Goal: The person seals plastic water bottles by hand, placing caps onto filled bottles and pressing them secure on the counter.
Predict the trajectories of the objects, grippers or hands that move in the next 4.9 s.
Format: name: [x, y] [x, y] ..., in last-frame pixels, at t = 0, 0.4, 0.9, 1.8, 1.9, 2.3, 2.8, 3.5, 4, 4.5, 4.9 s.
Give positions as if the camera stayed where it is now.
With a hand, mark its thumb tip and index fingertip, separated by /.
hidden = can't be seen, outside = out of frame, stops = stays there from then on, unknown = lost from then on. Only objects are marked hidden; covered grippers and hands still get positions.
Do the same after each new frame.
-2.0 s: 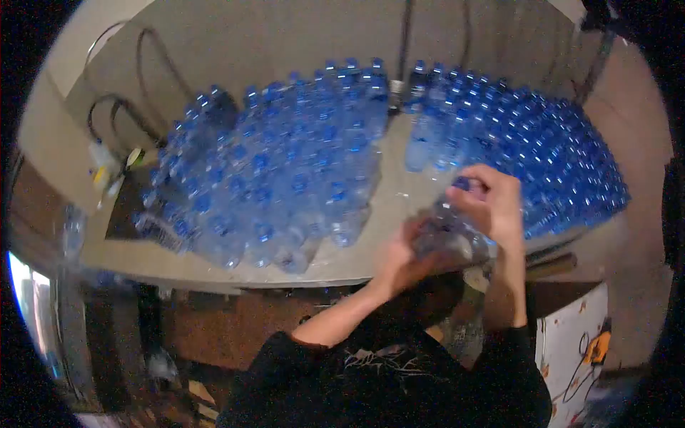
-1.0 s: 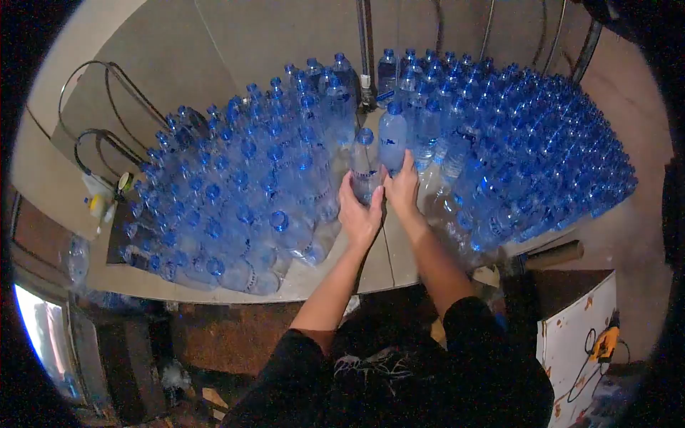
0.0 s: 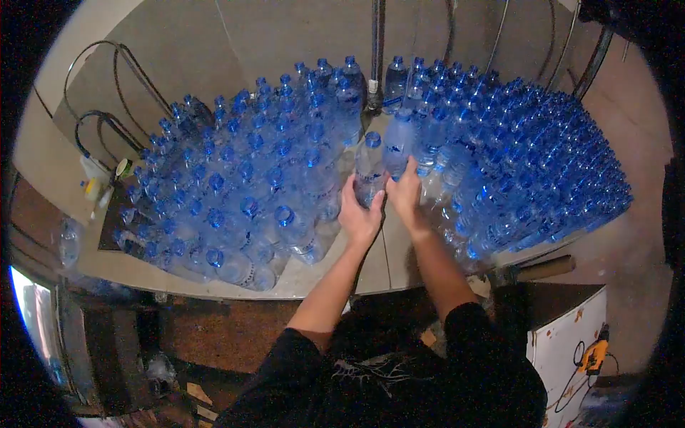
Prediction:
clear blue plastic bottle: [399, 144] [417, 181] [421, 180] [149, 81] [123, 132] [161, 217] stops
clear blue plastic bottle: [369, 171] [394, 142] stops
clear blue plastic bottle: hidden hidden hidden hidden hidden hidden [125, 223] [359, 258] [378, 182] [373, 172] [369, 174]
left hand: [380, 193]/[351, 176] [397, 171]/[376, 150] [393, 185]/[362, 164] [176, 303]/[174, 295] [172, 304]/[171, 297] [177, 318]/[176, 312] [179, 318]/[177, 311] [402, 274]/[377, 224] [387, 198]/[354, 180] [386, 193]/[351, 176] [384, 194]/[350, 176]
right hand: [384, 173]/[411, 157] [401, 205]/[429, 185] [426, 160]/[444, 145] [112, 23]/[129, 15] [86, 90]/[99, 84] [134, 208]/[139, 195] [147, 192]/[148, 177] [419, 180]/[438, 159] [389, 178]/[419, 159] [387, 176]/[412, 156] [383, 174]/[411, 155]

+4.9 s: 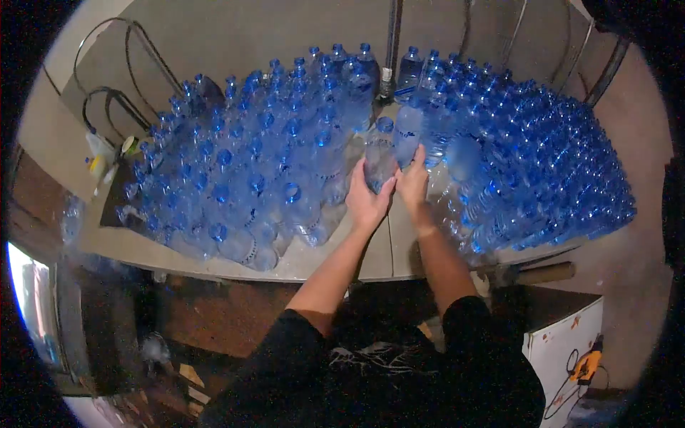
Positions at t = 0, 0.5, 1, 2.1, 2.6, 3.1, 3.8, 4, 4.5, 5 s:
clear blue plastic bottle: [408, 134] [411, 131] [421, 158] [415, 156] [123, 144] [153, 218] stops
clear blue plastic bottle: [380, 156] [379, 157] [390, 145] [406, 143] [406, 143] [406, 143] [406, 143] [406, 143] [406, 143] [409, 132]
clear blue plastic bottle: hidden hidden hidden hidden hidden hidden [97, 177] [204, 75] [412, 216] [379, 154]
left hand: [392, 180]/[359, 160] [390, 179]/[357, 160] [398, 170]/[372, 149] [325, 304]/[329, 285] [173, 290]/[172, 281] [177, 267]/[175, 257] [175, 281]/[171, 274] [209, 303]/[206, 296] [416, 243]/[390, 202] [392, 182]/[367, 162]
right hand: [392, 161]/[421, 144] [394, 156]/[425, 137] [403, 181]/[436, 161] [413, 121]/[433, 110] [80, 111]/[92, 105] [122, 216]/[131, 197] [93, 142]/[91, 123] outside [435, 178]/[449, 151] [403, 161]/[431, 147]

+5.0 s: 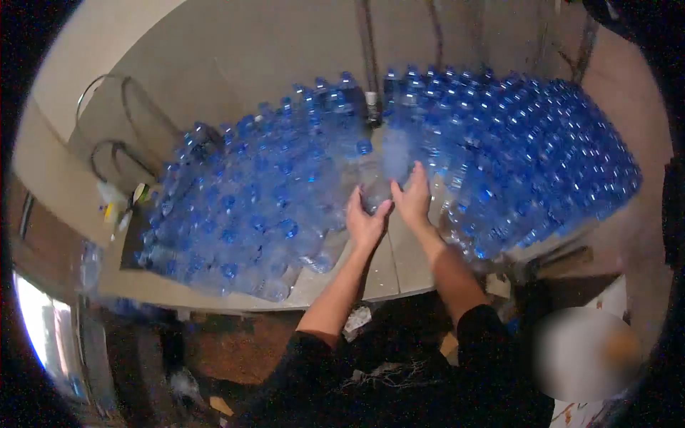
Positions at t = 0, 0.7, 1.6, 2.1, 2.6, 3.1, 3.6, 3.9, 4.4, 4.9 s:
clear blue plastic bottle: [398, 152] [397, 152] [402, 152] [416, 182] [403, 192] [277, 43] [204, 151] [219, 145] [206, 146] hidden
clear blue plastic bottle: [369, 179] [367, 178] [368, 176] [392, 150] [379, 170] hidden hidden hidden hidden hidden
clear blue plastic bottle: hidden hidden hidden hidden hidden hidden hidden hidden [223, 149] [231, 63]
left hand: [388, 203]/[362, 187] [383, 200]/[351, 188] [384, 199]/[355, 186] [397, 181]/[377, 161] [389, 253]/[380, 232] [269, 339]/[270, 328] [218, 337]/[218, 330] [215, 342]/[215, 337] [216, 335]/[216, 328] [269, 346]/[271, 327]
right hand: [396, 181]/[421, 162] [389, 182]/[412, 164] [390, 182]/[414, 166] [413, 206]/[441, 187] [406, 164]/[422, 149] outside [197, 122]/[209, 117] [211, 122]/[222, 115] [224, 126]/[227, 121] [210, 16]/outside

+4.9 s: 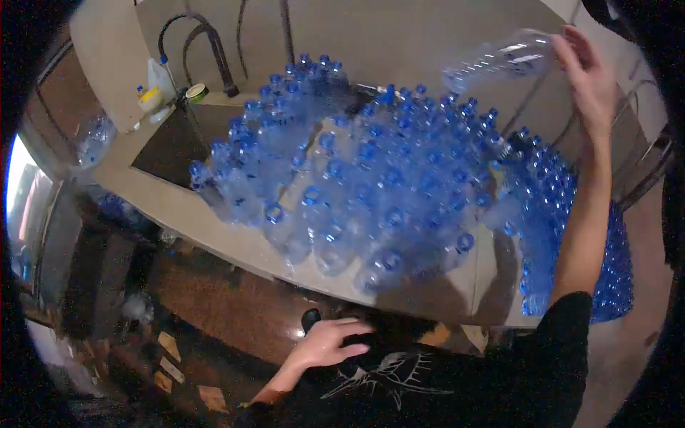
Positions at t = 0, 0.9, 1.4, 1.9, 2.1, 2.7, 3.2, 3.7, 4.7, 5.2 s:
clear blue plastic bottle: hidden [513, 206] [509, 204] [511, 204] [512, 203] [510, 207] [516, 242] [527, 247] [324, 98] [320, 98]
clear blue plastic bottle: [501, 62] [523, 241] [511, 236] [510, 233] [510, 233] [509, 229] [522, 208] [521, 216] stops
left hand: [367, 350]/[372, 328] [500, 259]/[488, 234] [494, 252]/[481, 228] [493, 250]/[479, 226] [492, 250]/[480, 226] [492, 248]/[479, 224] [502, 230]/[496, 206] [481, 309]/[481, 294] [249, 313]/[248, 300] [254, 306]/[254, 293]
right hand: [557, 39]/[563, 28] [498, 230]/[518, 226] [493, 226]/[512, 219] [493, 222]/[518, 216] [494, 219]/[519, 214] [492, 229]/[514, 221] [502, 262]/[528, 254] [540, 236]/[547, 228] [330, 73]/[345, 75] [377, 91]/[383, 85]

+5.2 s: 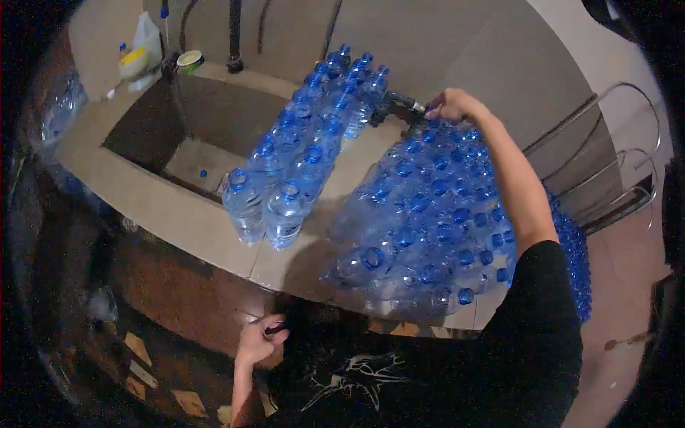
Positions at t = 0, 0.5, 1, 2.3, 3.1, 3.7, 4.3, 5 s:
clear blue plastic bottle: [524, 248] [524, 248] [524, 248] [503, 226] [510, 228] [506, 257] [524, 269] [485, 95]
clear blue plastic bottle: [418, 134] [525, 131] [532, 292] [506, 253] [506, 254] [514, 234] [514, 240] [514, 240]
left hand: [287, 334]/[281, 318] [387, 362]/[389, 342] [511, 306]/[512, 279] [500, 268]/[488, 248] [498, 268]/[490, 248] [504, 251]/[499, 230] [490, 305]/[489, 289] [341, 334]/[334, 316]
right hand: [433, 117]/[436, 110] [562, 131]/[560, 123] [551, 272]/[554, 264] [491, 247]/[507, 243] [495, 244]/[513, 239] [496, 272]/[510, 267] [537, 259]/[542, 256] [532, 72]/[530, 78]

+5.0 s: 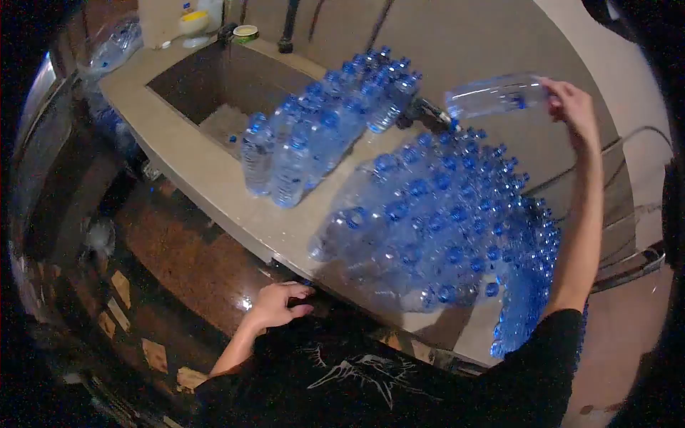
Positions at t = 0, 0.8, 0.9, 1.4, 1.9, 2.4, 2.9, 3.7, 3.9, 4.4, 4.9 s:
clear blue plastic bottle: [498, 96] [379, 110] [379, 110] hidden hidden hidden hidden hidden hidden hidden hidden
clear blue plastic bottle: [514, 268] [514, 268] [514, 268] [514, 268] [514, 268] [514, 268] [516, 266] [513, 261] [514, 261] [508, 286] [531, 304]
clear blue plastic bottle: hidden [399, 156] [400, 157] [562, 179] [524, 258] [491, 305] [501, 263] [499, 263] [500, 264] [507, 261] [513, 260]
left hand: [311, 310]/[310, 291] [272, 293]/[274, 271] [278, 297]/[281, 275] [388, 368]/[390, 344] [475, 354]/[484, 323] [489, 322]/[485, 295] [496, 280]/[485, 254] [496, 282]/[487, 256] [497, 283]/[489, 257] [499, 279]/[497, 255] [501, 280]/[502, 257]
right hand: [546, 79]/[545, 88] [423, 143]/[418, 128] [423, 145]/[418, 131] [614, 206]/[620, 191] [543, 283]/[549, 268] [511, 299]/[517, 294] [495, 273]/[510, 271] [490, 269]/[508, 271] [491, 271]/[508, 272] [488, 291]/[507, 293] [536, 304]/[547, 302]

